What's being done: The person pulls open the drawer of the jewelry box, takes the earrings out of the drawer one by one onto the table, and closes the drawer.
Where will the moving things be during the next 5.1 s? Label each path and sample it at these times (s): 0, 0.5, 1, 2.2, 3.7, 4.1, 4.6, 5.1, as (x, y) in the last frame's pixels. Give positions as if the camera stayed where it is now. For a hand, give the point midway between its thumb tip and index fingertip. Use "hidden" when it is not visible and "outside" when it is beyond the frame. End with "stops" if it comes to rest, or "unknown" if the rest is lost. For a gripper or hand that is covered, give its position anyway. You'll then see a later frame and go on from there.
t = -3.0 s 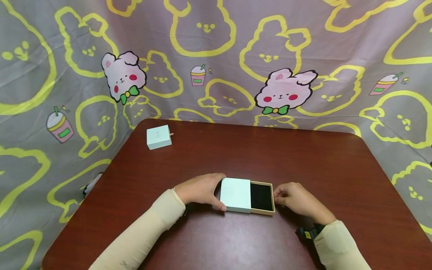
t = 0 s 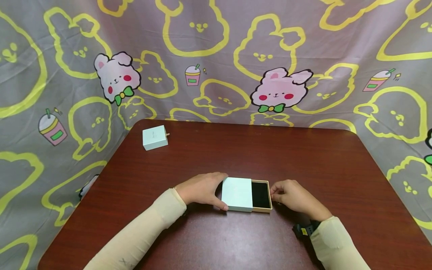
mint jewelry box with sliding drawer: (242, 194) (244, 194) (245, 195) (248, 195) (249, 195) stops
left hand: (228, 193) (231, 193) (232, 194) (236, 194) (238, 194) stops

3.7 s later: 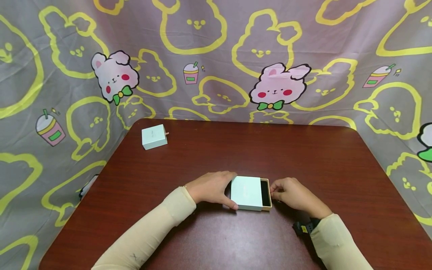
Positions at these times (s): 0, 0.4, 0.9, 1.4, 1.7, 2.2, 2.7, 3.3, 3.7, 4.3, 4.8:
left hand: (238, 193) (238, 194) (239, 194) (240, 194) (241, 195) (241, 195) (243, 195) (244, 194) (245, 195) (246, 195) (248, 193)

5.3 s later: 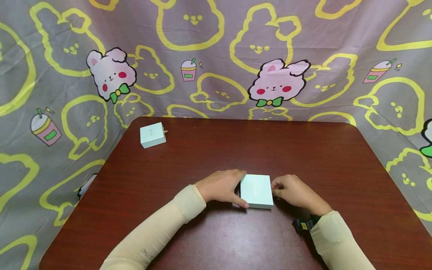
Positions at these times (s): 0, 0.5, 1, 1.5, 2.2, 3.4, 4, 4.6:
mint jewelry box with sliding drawer: (257, 191) (256, 191) (256, 191) (248, 196) stops
left hand: (247, 190) (247, 191) (247, 192) (245, 189) (239, 189) (208, 176) (186, 162) (175, 155)
right hand: (274, 193) (273, 192) (273, 191) (274, 190) (274, 186) (248, 177) (239, 177) (227, 175)

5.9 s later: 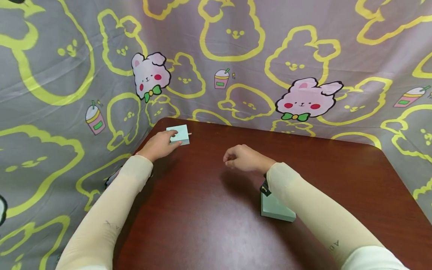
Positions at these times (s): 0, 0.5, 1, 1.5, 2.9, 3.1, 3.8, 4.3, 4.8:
mint jewelry box with pull tab: (178, 135) (178, 135) (178, 136) (177, 137) (182, 142) (183, 143) (189, 147) (192, 149) (193, 149)
left hand: (179, 138) (177, 133) (170, 130) (169, 130) (176, 133) (178, 135) (184, 139) (188, 140) (189, 141)
right hand: (226, 164) (215, 159) (210, 155) (205, 155) stops

